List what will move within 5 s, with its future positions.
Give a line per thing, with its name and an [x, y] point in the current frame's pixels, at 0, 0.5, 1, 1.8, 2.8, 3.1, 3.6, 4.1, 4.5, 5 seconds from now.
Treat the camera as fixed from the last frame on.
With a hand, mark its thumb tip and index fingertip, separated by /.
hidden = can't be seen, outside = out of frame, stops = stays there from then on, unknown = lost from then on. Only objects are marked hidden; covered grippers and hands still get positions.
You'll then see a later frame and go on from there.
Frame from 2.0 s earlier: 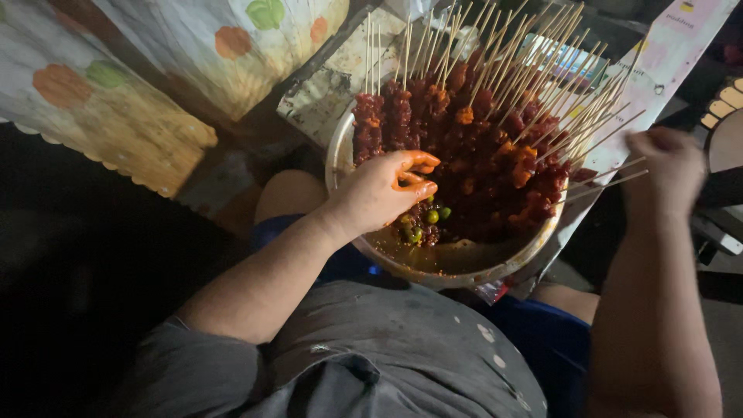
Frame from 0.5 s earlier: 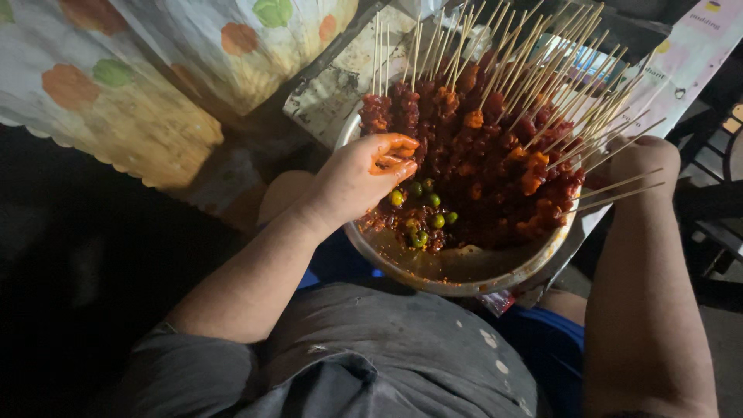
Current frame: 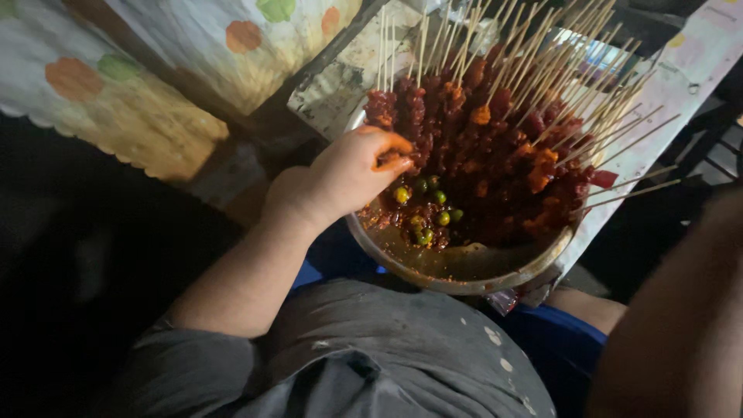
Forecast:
bamboo skewer: hidden hidden [521, 229] [534, 232] [532, 231] [526, 230] [534, 229] [473, 233] stops
marinated meat piece: hidden hidden hidden hidden hidden hidden hidden [450, 171] [450, 178] [459, 195]
left hand: [408, 167]/[406, 152] [376, 204]/[373, 205] [393, 207]/[395, 208] [406, 191]/[420, 181] [400, 189]/[402, 188] [402, 201]/[405, 200] [428, 190]/[440, 180] [439, 155]/[460, 156] [442, 162]/[455, 156] [453, 177]/[463, 174]
right hand: [719, 144]/[714, 141] [579, 319]/[562, 304] [528, 311]/[519, 291] [537, 312]/[526, 293] [539, 313]/[527, 291] [535, 312]/[524, 293] [534, 309]/[528, 289] [495, 305]/[487, 296] stops

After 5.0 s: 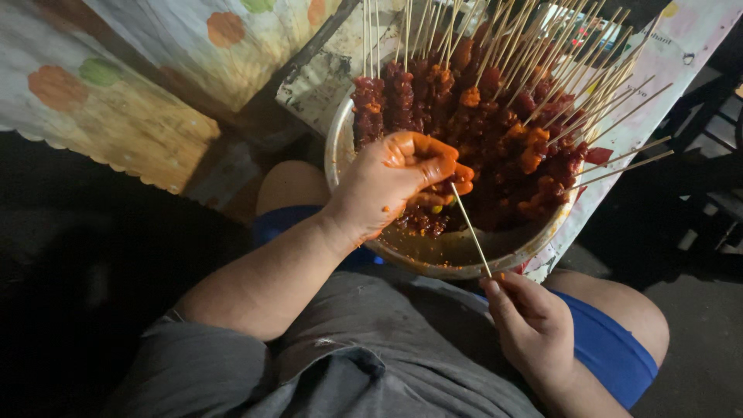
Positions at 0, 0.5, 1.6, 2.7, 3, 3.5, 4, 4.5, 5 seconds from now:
bamboo skewer: [469, 223] [470, 226] [499, 216] [497, 215] [496, 217] [498, 217] [492, 216] [474, 221] [472, 221]
marinated meat piece: [452, 178] [455, 185] [494, 201] [493, 201] [491, 203] [493, 203] [487, 202] [468, 210] [466, 209]
left hand: [444, 159]/[455, 157] [444, 164]/[452, 166] [448, 223]/[444, 215] [433, 239]/[433, 241] [435, 249]/[440, 249] [428, 247]/[436, 246] [432, 152]/[450, 151] [436, 147]/[451, 150] [438, 157]/[462, 150]
right hand: [491, 289]/[486, 280] [491, 291]/[485, 281] [511, 283]/[505, 271] [513, 283]/[507, 271] [513, 284]/[507, 272] [513, 285]/[506, 274] [510, 284]/[503, 271] [496, 287]/[490, 276] [496, 287]/[489, 278]

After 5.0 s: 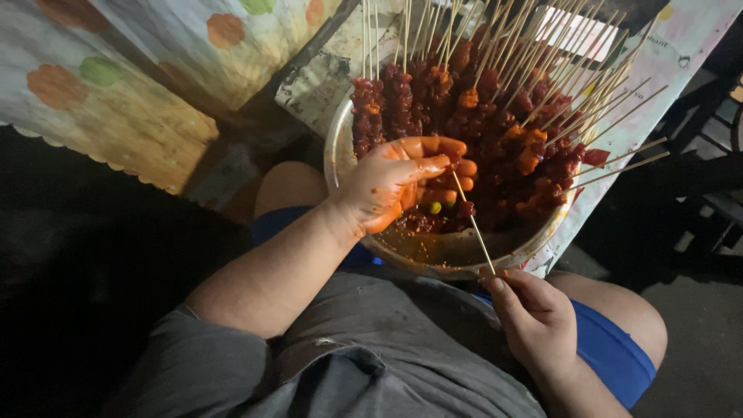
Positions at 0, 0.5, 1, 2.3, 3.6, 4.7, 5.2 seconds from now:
bamboo skewer: [472, 221] [470, 221] [471, 220] [479, 227] [501, 214] [474, 218] [472, 220]
marinated meat piece: [467, 209] [464, 211] [465, 211] [478, 223] [500, 214] [474, 221] [472, 225]
marinated meat piece: [453, 161] [444, 158] [449, 167] [474, 213] [501, 203] [473, 213] [470, 217]
left hand: [439, 157]/[463, 149] [432, 140]/[449, 134] [437, 147]/[446, 138] [474, 205]/[495, 186] [406, 208]/[406, 205] [433, 135]/[454, 143] [445, 149]/[463, 152]
right hand: [496, 286]/[489, 277] [494, 287]/[487, 277] [492, 283]/[486, 274] [495, 286]/[492, 275] [512, 277]/[501, 269] [495, 284]/[490, 271] [490, 283]/[483, 272]

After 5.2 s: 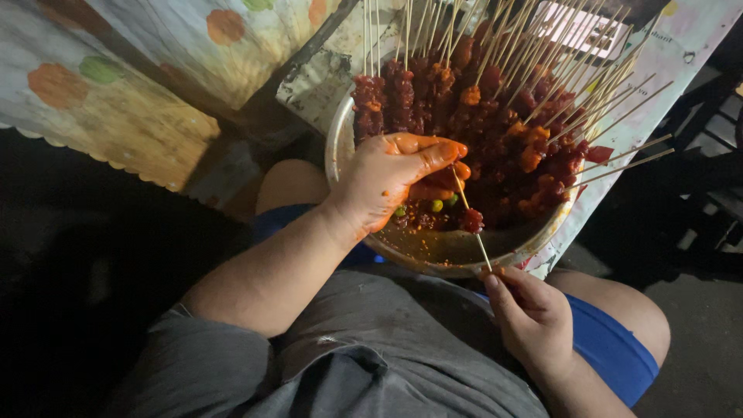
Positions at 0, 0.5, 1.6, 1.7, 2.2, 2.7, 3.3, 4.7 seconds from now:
bamboo skewer: [472, 219] [476, 221] [476, 219] [478, 218] [487, 213] [489, 212] [491, 213] [468, 220]
marinated meat piece: [472, 224] [477, 226] [476, 223] [478, 223] [487, 217] [489, 216] [491, 217] [469, 225]
marinated meat piece: [470, 216] [475, 218] [474, 214] [476, 215] [486, 209] [488, 208] [490, 209] [467, 217]
marinated meat piece: [452, 159] [460, 173] [458, 169] [461, 171] [484, 201] [486, 198] [488, 201] [465, 210]
left hand: [446, 148]/[464, 151] [453, 159]/[472, 159] [450, 155]/[468, 153] [451, 159]/[470, 156] [458, 176]/[472, 156] [398, 218]/[396, 217] [420, 225]/[419, 219] [433, 139]/[446, 145]
right hand: [491, 283]/[483, 271] [490, 281]/[484, 271] [494, 280]/[489, 270] [494, 281]/[489, 270] [501, 279]/[495, 271] [505, 277]/[497, 269] [507, 279]/[499, 270] [488, 283]/[480, 269]

